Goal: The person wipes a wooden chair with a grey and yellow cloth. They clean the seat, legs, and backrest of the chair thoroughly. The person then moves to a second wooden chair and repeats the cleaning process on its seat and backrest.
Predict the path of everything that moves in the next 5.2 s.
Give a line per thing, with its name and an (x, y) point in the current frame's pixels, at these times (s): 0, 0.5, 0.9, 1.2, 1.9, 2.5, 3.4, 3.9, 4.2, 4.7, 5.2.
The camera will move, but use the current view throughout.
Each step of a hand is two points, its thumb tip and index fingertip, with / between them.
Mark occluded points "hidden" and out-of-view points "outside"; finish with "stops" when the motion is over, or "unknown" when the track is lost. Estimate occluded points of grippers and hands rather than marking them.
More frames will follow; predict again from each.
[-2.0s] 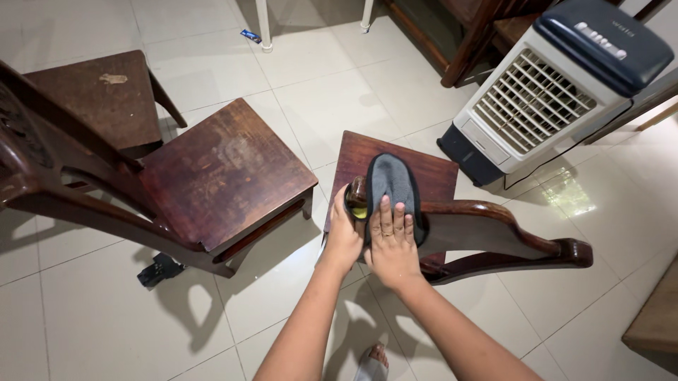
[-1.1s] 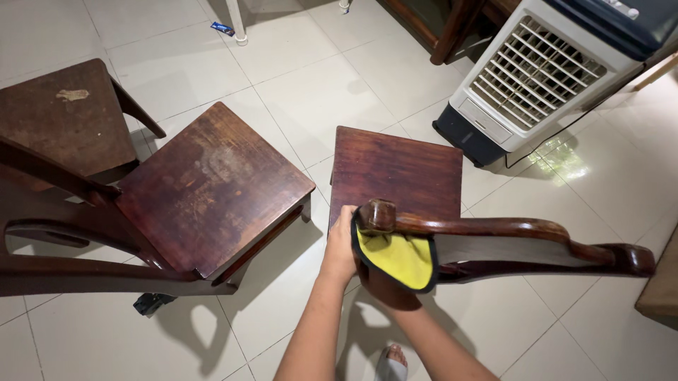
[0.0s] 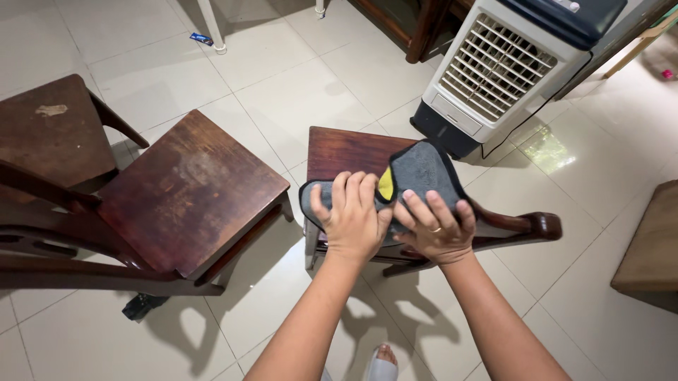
grey and yellow cloth: (400, 188) (423, 219) (446, 224) (487, 230) (486, 247) (518, 243) (498, 230) (513, 209) (502, 207) (509, 218) (518, 194)
left hand: (393, 201)/(371, 177) (491, 214)/(476, 189) (486, 216)/(479, 199) (509, 241)/(502, 214) (500, 240)/(521, 226) (500, 247)/(522, 219) (482, 234)/(507, 203) (492, 235)/(527, 219) (485, 234)/(516, 229) (478, 232)/(511, 212) (473, 229)/(505, 220)
right hand: (390, 231)/(398, 200) (442, 236)/(474, 210) (486, 238)/(483, 222) (510, 248)/(505, 248) (511, 262)/(525, 241) (498, 268)/(539, 219) (519, 204)/(511, 198) (524, 232)/(546, 213) (532, 227)/(510, 214) (506, 215)/(541, 204) (492, 208)/(515, 195)

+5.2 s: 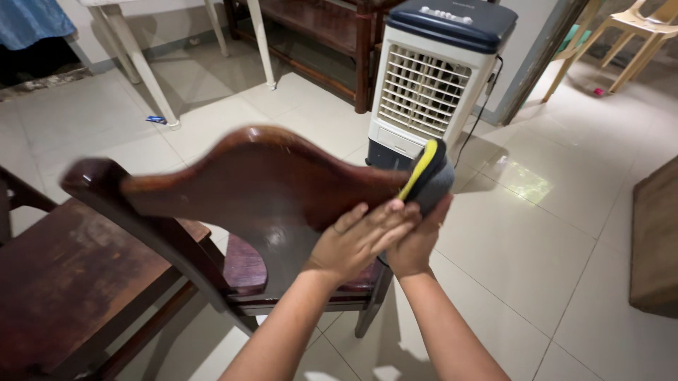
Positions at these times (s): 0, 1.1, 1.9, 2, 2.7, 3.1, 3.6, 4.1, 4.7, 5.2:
grey and yellow cloth: (427, 182) (401, 227) (388, 223) (395, 204) (400, 186) (358, 198) (251, 218) (174, 194) (191, 214) (206, 249)
left hand: (387, 236)/(415, 213) (377, 254)/(396, 234) (337, 245)/(354, 218) (334, 243)/(350, 215) (326, 239)/(332, 209) (309, 239)/(284, 211) (211, 242)/(202, 236) (142, 234)/(122, 212) (177, 219)/(131, 180) (219, 270)/(181, 239)
right hand: (405, 206)/(432, 188) (386, 232)/(423, 218) (391, 211)/(429, 204) (398, 186)/(443, 181) (361, 173)/(400, 148) (310, 168)/(305, 138) (188, 211)/(161, 186) (125, 191)/(71, 164) (141, 195)/(150, 177) (187, 258)/(205, 234)

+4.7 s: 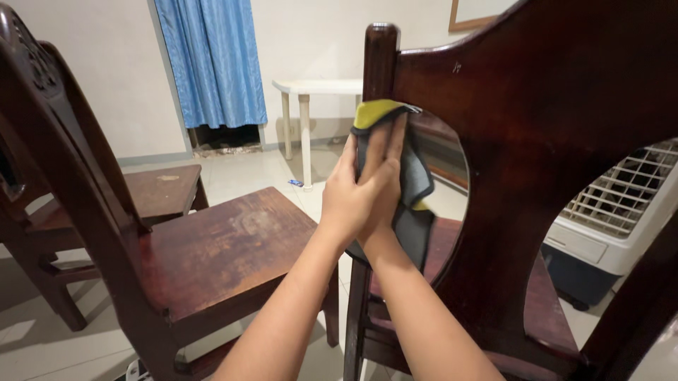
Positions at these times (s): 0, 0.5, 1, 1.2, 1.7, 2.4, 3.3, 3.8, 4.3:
grey and yellow cloth: (394, 175) (370, 245) (371, 293) (372, 297) (374, 206) (375, 161) (394, 144) (421, 178) (460, 211)
left hand: (391, 164)/(354, 131) (385, 267)/(350, 225) (375, 311)/(357, 285) (378, 309)/(353, 278) (399, 194)/(354, 168) (382, 129)/(354, 112) (392, 123)/(374, 92) (392, 107)/(421, 92) (465, 152)/(473, 145)
right hand: (353, 150)/(384, 116) (344, 254)/(371, 231) (347, 308)/(358, 285) (348, 308)/(360, 281) (358, 187)/(378, 163) (361, 136)/(376, 130) (377, 106)/(377, 66) (407, 98)/(405, 54) (467, 161)/(501, 120)

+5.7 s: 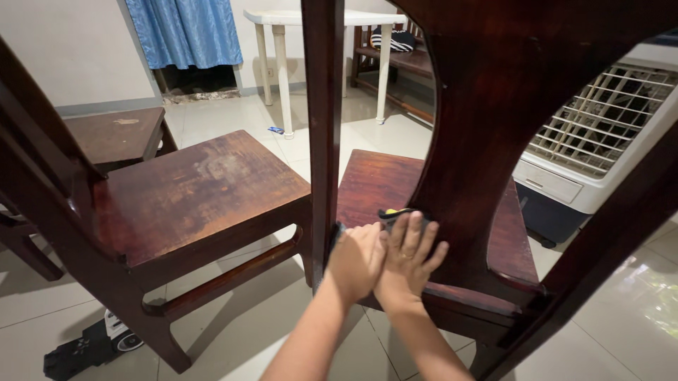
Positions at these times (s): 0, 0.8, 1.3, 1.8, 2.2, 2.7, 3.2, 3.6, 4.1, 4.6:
grey and yellow cloth: (387, 228) (347, 238) (341, 285) (336, 274) (403, 268) (451, 208) (560, 45) (620, 15) (516, 116) (470, 259)
left hand: (382, 238)/(380, 233) (351, 277)/(345, 247) (321, 269)/(321, 249) (325, 260)/(328, 237) (357, 230)/(361, 198) (454, 178)/(456, 134) (527, 95)/(544, 14) (526, 101)/(556, 25) (431, 185)/(455, 151) (458, 247)/(459, 226)
right hand: (381, 239)/(405, 215) (357, 266)/(354, 231) (332, 271)/(344, 255) (333, 276)/(346, 257) (399, 263)/(378, 236) (452, 206)/(502, 151) outside/(597, 11) outside (515, 74)/(516, 87) (437, 251)/(479, 231)

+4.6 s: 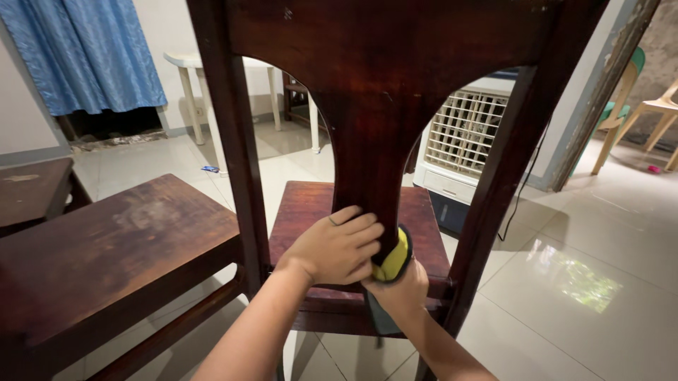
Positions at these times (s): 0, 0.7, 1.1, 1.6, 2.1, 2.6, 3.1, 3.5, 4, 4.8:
grey and yellow cloth: (390, 270) (432, 290) (445, 309) (448, 300) (481, 202) (485, 155) (460, 248) (433, 299) (380, 294) (305, 295)
left hand: (372, 262)/(370, 244) (390, 267)/(412, 224) (391, 267)/(412, 224) (382, 255)/(407, 219) (452, 215)/(459, 167) (485, 143)/(496, 89) (445, 254)/(437, 237) (401, 314)/(416, 293) (288, 281)/(298, 248) (266, 289)/(282, 243)
right hand: (363, 268)/(394, 244) (438, 297)/(431, 267) (449, 305)/(428, 292) (457, 299)/(434, 284) (464, 192)/(479, 150) (476, 109)/(534, 59) (445, 231)/(447, 195) (419, 316)/(425, 280) (381, 290)/(339, 289) (298, 285)/(268, 276)

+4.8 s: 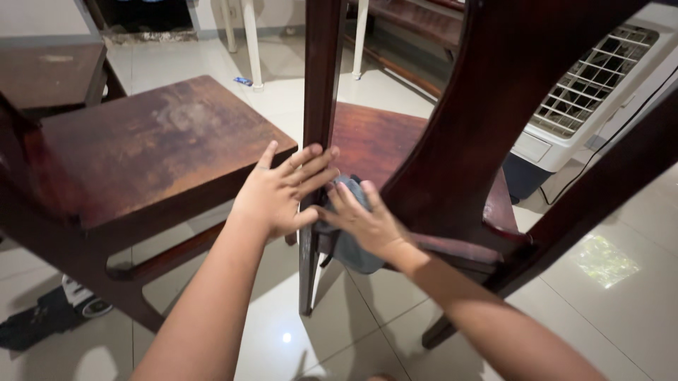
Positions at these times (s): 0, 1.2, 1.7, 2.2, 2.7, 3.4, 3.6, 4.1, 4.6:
grey and yellow cloth: (352, 224) (357, 250) (463, 266) (363, 247) (452, 261) (376, 236) (428, 249) (480, 278) (522, 283)
left hand: (315, 212)/(337, 165) (319, 210)/(340, 174) (315, 202)/(338, 171) (315, 205)/(335, 172) (317, 203)/(336, 172) (321, 203)/(342, 170) (361, 233)/(403, 217) (406, 265)/(443, 234) (414, 280)/(444, 243)
right hand: (344, 214)/(316, 199) (330, 252)/(331, 218) (441, 278)/(416, 262) (357, 262)/(346, 245) (416, 278)/(412, 220) (362, 258)/(338, 229) (407, 272)/(384, 241) (469, 301)/(452, 262) (490, 281)/(516, 262)

